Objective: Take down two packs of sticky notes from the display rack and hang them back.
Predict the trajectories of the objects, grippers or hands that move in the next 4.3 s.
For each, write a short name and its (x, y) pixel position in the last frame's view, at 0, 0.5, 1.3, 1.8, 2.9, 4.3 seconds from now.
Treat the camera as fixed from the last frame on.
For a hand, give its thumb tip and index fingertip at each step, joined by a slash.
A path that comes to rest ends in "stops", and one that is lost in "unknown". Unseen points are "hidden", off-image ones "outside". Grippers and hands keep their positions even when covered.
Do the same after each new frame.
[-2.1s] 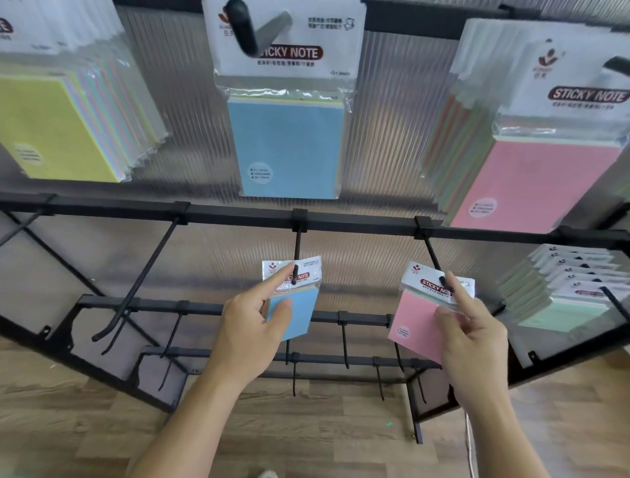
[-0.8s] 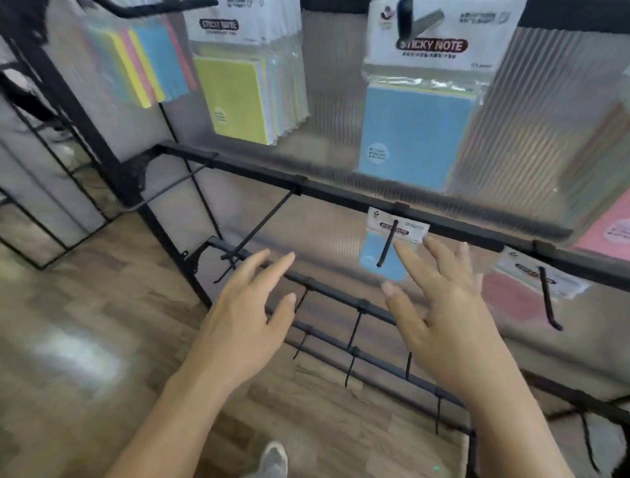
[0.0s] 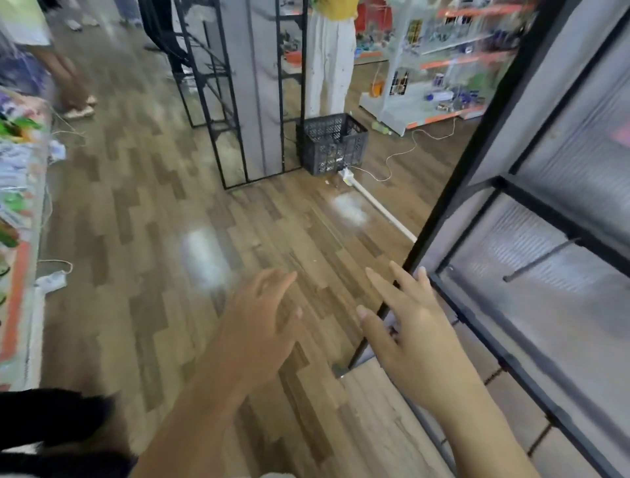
left hand: (298, 302)/(294, 263) (249, 188)/(245, 174) (157, 85)/(150, 79) (142, 46)/(141, 39) outside outside
right hand: (359, 305)/(362, 259) (269, 177)/(275, 162) (187, 68)/(194, 64) (162, 44)/(171, 37) outside outside

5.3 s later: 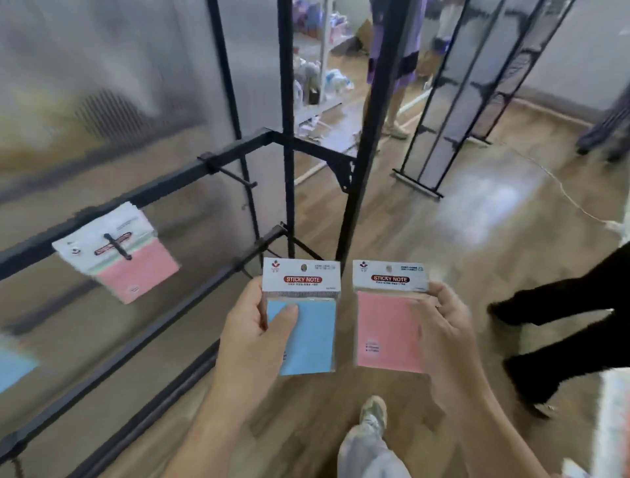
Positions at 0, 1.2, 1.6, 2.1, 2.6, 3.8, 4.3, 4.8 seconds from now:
blue sticky note pack: (303, 317) (511, 118) (542, 93) (594, 54) (607, 23) (579, 6) outside (576, 1)
pink sticky note pack: (391, 316) (562, 125) (581, 103) (623, 64) outside (590, 10) (578, 3) outside
left hand: (290, 303)/(297, 285) (511, 110)/(512, 106) (542, 87)/(544, 83) (593, 49)/(595, 47) (609, 20)/(607, 15) (573, 8)/outside (572, 4)/outside (569, 6)/outside
right hand: (409, 302)/(402, 285) (571, 125)/(575, 112) (588, 106)/(591, 96) (626, 70)/outside outside (588, 12)/(588, 5) (572, 6)/outside (577, 2)/outside

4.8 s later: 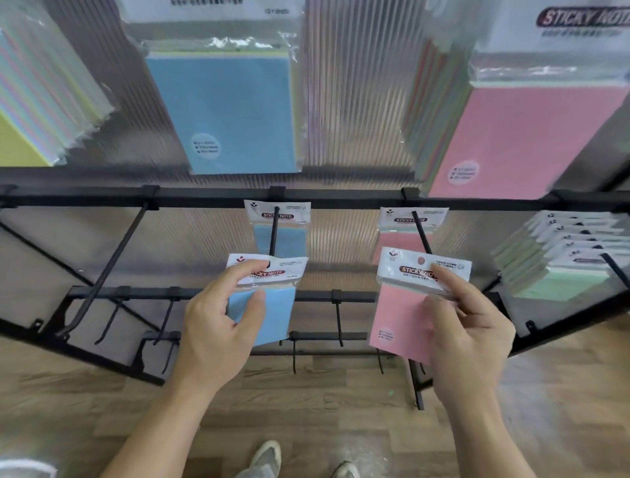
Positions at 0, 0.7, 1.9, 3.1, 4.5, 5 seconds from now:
blue sticky note pack: (268, 299) (281, 260) (236, 261) hidden hidden hidden
pink sticky note pack: (413, 306) (414, 269) hidden hidden hidden hidden
left hand: (261, 292)/(266, 265) (276, 274)/(279, 229) outside outside outside outside
right hand: (432, 299)/(431, 268) (425, 280)/(427, 232) (118, 429)/(112, 374) outside outside outside

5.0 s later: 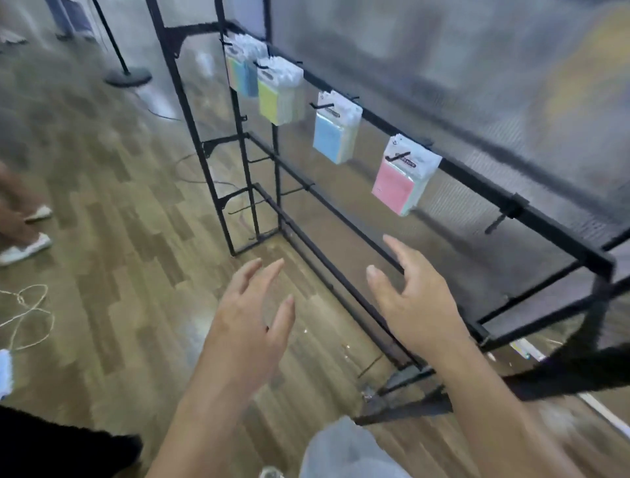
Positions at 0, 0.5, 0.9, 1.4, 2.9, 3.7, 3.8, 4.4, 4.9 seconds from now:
blue sticky note pack: (331, 131) (331, 131) (331, 131) (328, 134) (441, 410) hidden hidden hidden hidden
pink sticky note pack: (399, 178) (399, 178) (399, 178) (380, 173) outside hidden hidden hidden hidden
left hand: (292, 295)/(285, 257) (315, 161)/(312, 133) (324, 136)/(328, 114) (321, 125)/(321, 117) (462, 410)/(483, 410) unknown
right hand: (371, 265)/(383, 230) (388, 184)/(413, 177) (390, 191)/(413, 175) (380, 169)/(388, 169) outside unknown

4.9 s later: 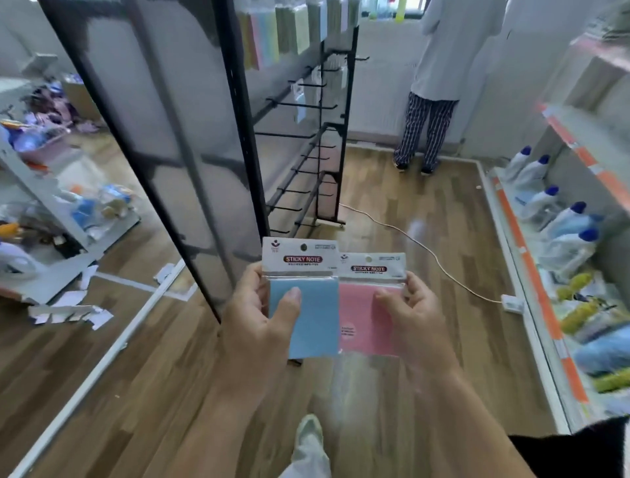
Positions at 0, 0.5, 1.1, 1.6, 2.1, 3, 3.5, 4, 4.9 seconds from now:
blue sticky note pack: (304, 298) (364, 156) (382, 99) (346, 94) (336, 91) (318, 87) (311, 89) (325, 67) hidden
pink sticky note pack: (371, 305) (401, 181) (411, 110) (365, 87) (350, 87) (345, 83) (326, 77) (335, 59) hidden
left hand: (299, 291)/(300, 270) (365, 156)/(361, 128) (378, 92)/(377, 87) (341, 88)/(337, 83) (331, 89)/(327, 80) (321, 95)/(314, 77) (316, 95)/(300, 80) (333, 77)/(317, 60) (409, 164)/(397, 175)
right hand: (377, 291)/(371, 276) (409, 177)/(417, 155) (412, 111)/(408, 98) (364, 90)/(359, 75) (348, 90)/(342, 78) (345, 83)/(336, 72) (330, 87)/(321, 67) (336, 69)/(326, 50) (399, 130)/(379, 139)

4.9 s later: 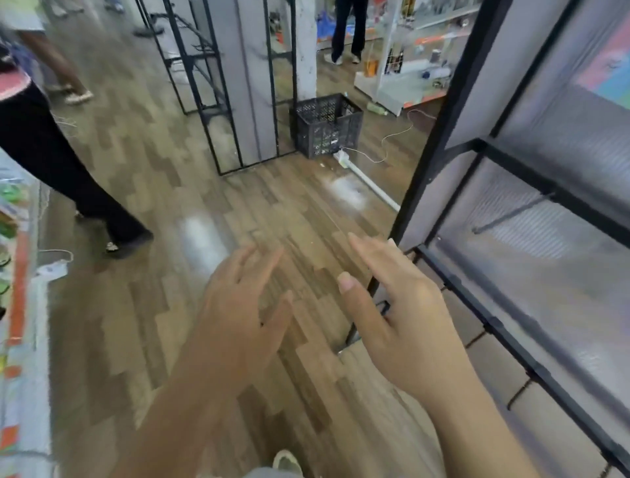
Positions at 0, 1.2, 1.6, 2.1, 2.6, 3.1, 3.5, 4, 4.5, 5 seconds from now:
left hand: (290, 291)/(284, 243) (178, 74)/(173, 75) (144, 35)/(144, 34) (118, 1)/(115, 2) outside outside outside outside outside outside
right hand: (344, 276)/(346, 228) (210, 75)/(217, 69) (158, 33)/(166, 32) (136, 4)/(138, 1) outside outside outside outside outside outside

